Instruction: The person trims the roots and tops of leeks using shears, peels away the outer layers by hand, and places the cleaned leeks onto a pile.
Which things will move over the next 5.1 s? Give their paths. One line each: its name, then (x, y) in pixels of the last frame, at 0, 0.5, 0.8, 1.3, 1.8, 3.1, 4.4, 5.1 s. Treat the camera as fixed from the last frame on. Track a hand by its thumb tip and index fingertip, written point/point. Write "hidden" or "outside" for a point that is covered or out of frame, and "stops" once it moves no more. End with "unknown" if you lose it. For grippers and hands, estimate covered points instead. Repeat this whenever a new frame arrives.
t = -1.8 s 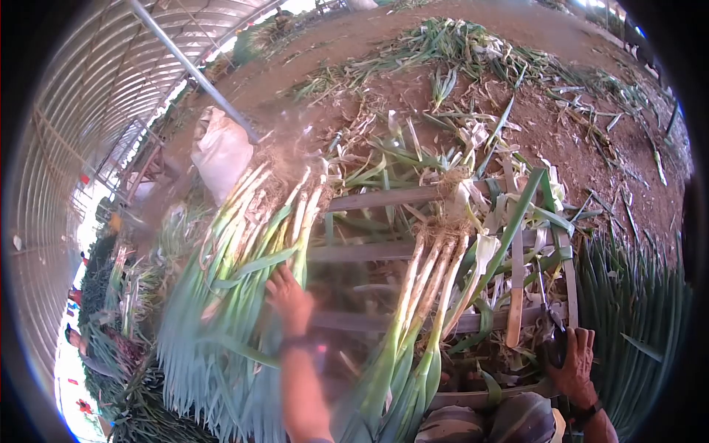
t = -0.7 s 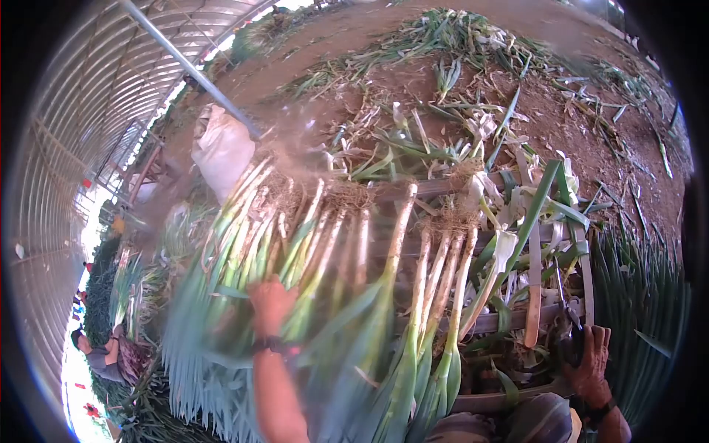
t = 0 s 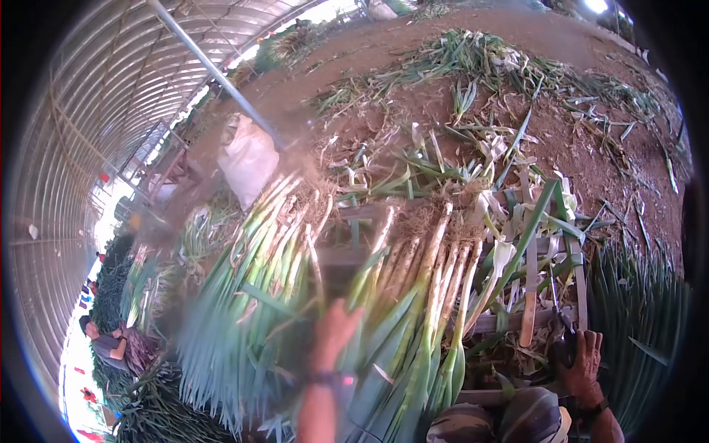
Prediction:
dark handheld trimming tool with hose: (565, 338) (565, 338) (565, 338) (565, 338) (565, 338) (557, 346) (513, 339) (507, 328)
slender leek with roots: (458, 338) (458, 338) (458, 338) (458, 338) (458, 338) (457, 331) (471, 322) (470, 318)
leek with long green leaves: (367, 271) (363, 265) (363, 265) (355, 262) (376, 264) hidden hidden hidden
thin leek with dirty stalk: (319, 290) (334, 283) (358, 273) (352, 274) (347, 275) stops
left hand: (361, 309)/(342, 303) (344, 311)/(329, 293) (347, 310)/(341, 298) (336, 305)/(332, 295) (369, 316)/(352, 301) (460, 366)/(455, 352) (479, 340)/(464, 333) (472, 337)/(459, 329)
right hand: (561, 362)/(581, 331) (561, 364)/(582, 330) (561, 362)/(582, 331) (559, 362)/(582, 330) (562, 363)/(582, 331) (569, 388)/(572, 359) (530, 378)/(542, 354) (518, 369)/(538, 346)

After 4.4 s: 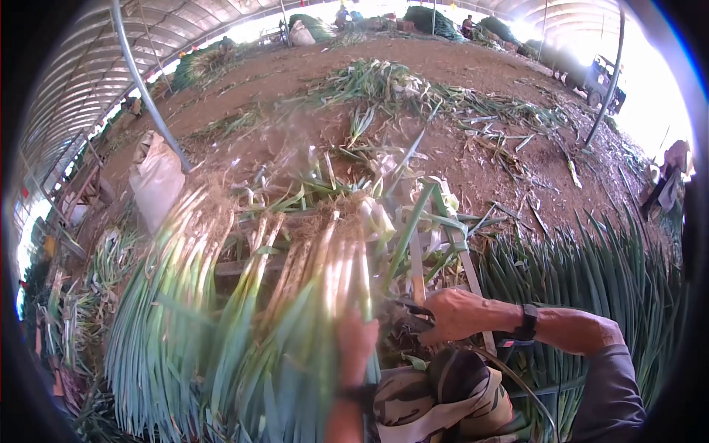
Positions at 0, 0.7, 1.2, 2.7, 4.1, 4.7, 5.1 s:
dark handheld trimming tool with hose: (408, 316) (398, 306) (382, 269) (402, 303) (352, 283) (379, 340) (383, 350)
slender leek with roots: (367, 310) (365, 307) (366, 303) (377, 325) (369, 329) stops
left hand: (375, 321)/(361, 317) (369, 321)/(356, 316) (372, 320)/(358, 318) (373, 348)/(361, 336) (325, 340)/(314, 333) (292, 324)/(282, 310) (336, 351)/(325, 346)
right hand: (427, 338)/(435, 318) (411, 329)/(427, 310) (393, 293)/(412, 280) (419, 330)/(434, 305) (363, 302)/(376, 298) (402, 355)/(395, 339) (404, 383)/(419, 355)

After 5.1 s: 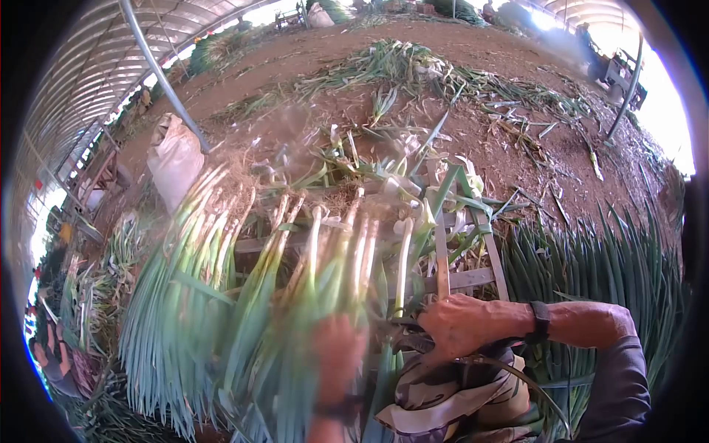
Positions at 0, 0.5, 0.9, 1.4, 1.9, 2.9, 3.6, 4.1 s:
dark handheld trimming tool with hose: (408, 330) (404, 322) (392, 279) (401, 350) (390, 299) (412, 317) (404, 335) (429, 323)
leek with white stalk: (362, 293) (362, 293) (362, 293) (362, 293) (362, 293) (362, 293) (362, 302) (385, 305)
leek with white stalk: (353, 293) (353, 293) (353, 293) (353, 293) (353, 293) (355, 290) (356, 302) (380, 305)
pale strip of leek skin: hidden (315, 246) (250, 148) hidden hidden hidden hidden hidden
left hand: (357, 330)/(346, 325) (347, 265)/(347, 276) (263, 224)/(235, 206) (357, 345)/(341, 335) (351, 336)/(344, 330) (357, 325)/(344, 322) (373, 336)/(352, 323) (404, 333)/(384, 326)
right hand: (427, 365)/(444, 337) (425, 348)/(436, 328) (408, 292)/(415, 287) (413, 378)/(422, 352) (408, 324)/(420, 310) (431, 355)/(444, 320) (416, 382)/(411, 350) (442, 356)/(467, 326)

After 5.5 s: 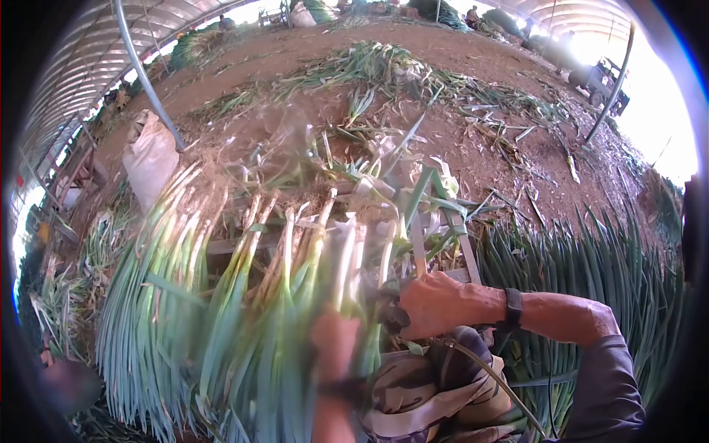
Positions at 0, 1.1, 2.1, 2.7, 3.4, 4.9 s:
dark handheld trimming tool with hose: (389, 307) (394, 296) (371, 299) (352, 275) (354, 248) (371, 262)
long thick leek: (314, 255) (314, 255) (313, 256) (318, 252) (328, 264) (334, 288)
leek with white stalk: (352, 297) (353, 288) (368, 300) stops
leek with white stalk: (337, 297) (341, 286) (354, 287) stops
left hand: (357, 320)/(329, 312) (386, 319)/(389, 310) (325, 306)/(311, 294) (325, 289)/(312, 277) (337, 290)/(323, 285) (343, 326)/(322, 310)
right hand: (405, 336)/(424, 316) (412, 322)/(423, 308) (389, 329)/(404, 309) (361, 297)/(375, 288) (364, 263)/(368, 251) (389, 288)/(385, 271)

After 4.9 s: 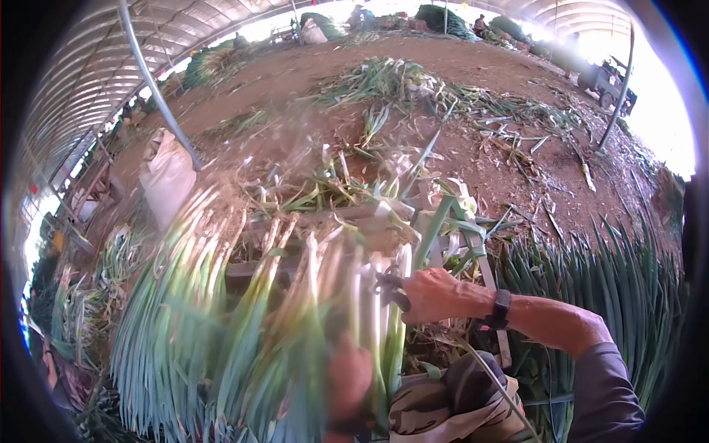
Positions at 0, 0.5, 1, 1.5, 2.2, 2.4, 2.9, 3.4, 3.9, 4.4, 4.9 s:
dark handheld trimming tool with hose: (391, 290) (382, 324) (377, 357) (355, 367) (358, 347) (360, 330) (359, 297) (380, 341) (375, 327) (359, 346) (345, 367)
long thick leek: (354, 316) (364, 332) (364, 332) (364, 332) (364, 332) hidden hidden hidden hidden hidden hidden
leek with long green leaves: (314, 299) (322, 304) (342, 330) (342, 330) (342, 330) (342, 330) hidden hidden hidden hidden hidden
bunch of unpeeled leeks: (294, 313) (294, 313) (293, 323) (290, 328) (294, 323) (297, 319) (298, 316) (300, 316) (295, 316) (295, 316) (292, 322)
left hand: (362, 350)/(342, 335) (332, 341)/(318, 328) (320, 354)/(309, 343) (317, 362)/(305, 350) (327, 354)/(315, 343) (327, 347)/(315, 337) (331, 351)/(316, 341) (338, 357)/(326, 336) (346, 370)/(332, 352) (322, 357)/(316, 345) (307, 363)/(299, 353)
right hand: (409, 316)/(405, 298) (396, 352)/(411, 324) (394, 378)/(407, 354) (384, 386)/(368, 378) (382, 371)/(372, 357) (383, 352)/(377, 342) (378, 320)/(386, 314) (399, 365)/(397, 348) (395, 356)/(405, 339) (379, 367)/(394, 348) (371, 388)/(361, 375)

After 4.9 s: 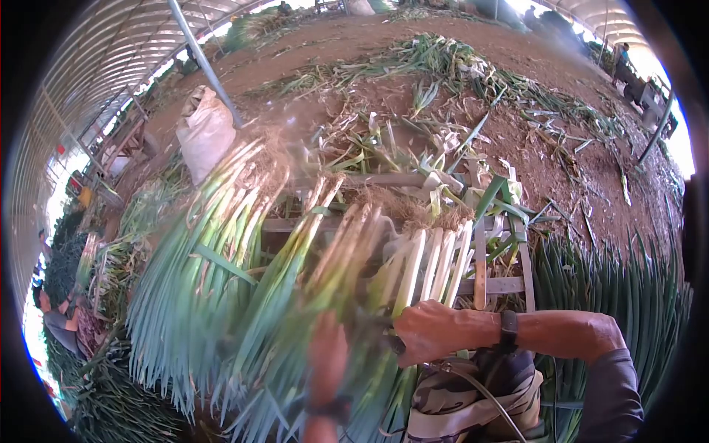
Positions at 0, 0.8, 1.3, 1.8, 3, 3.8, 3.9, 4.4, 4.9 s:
dark handheld trimming tool with hose: (383, 333) (395, 307) (400, 263) (413, 297) (377, 339) (388, 279) (386, 274) (398, 292) (405, 305)
bunch of unpeeled leeks: (330, 282) (336, 276) (336, 269) (337, 272) (328, 282) (333, 275) (333, 275) (330, 275) (312, 275)
left hand: (340, 327)/(333, 315) (350, 315)/(341, 302) (351, 314)/(342, 301) (353, 310)/(338, 293) (331, 319)/(321, 305) (341, 315)/(330, 301) (339, 316)/(329, 301) (338, 311)/(325, 293) (354, 327)/(344, 314)
right hand: (408, 359)/(398, 344) (409, 338)/(420, 320) (405, 293)/(412, 278) (427, 325)/(436, 308) (393, 365)/(404, 349) (400, 304)/(411, 295) (400, 297)/(410, 289) (413, 314)/(407, 302) (421, 334)/(435, 314)

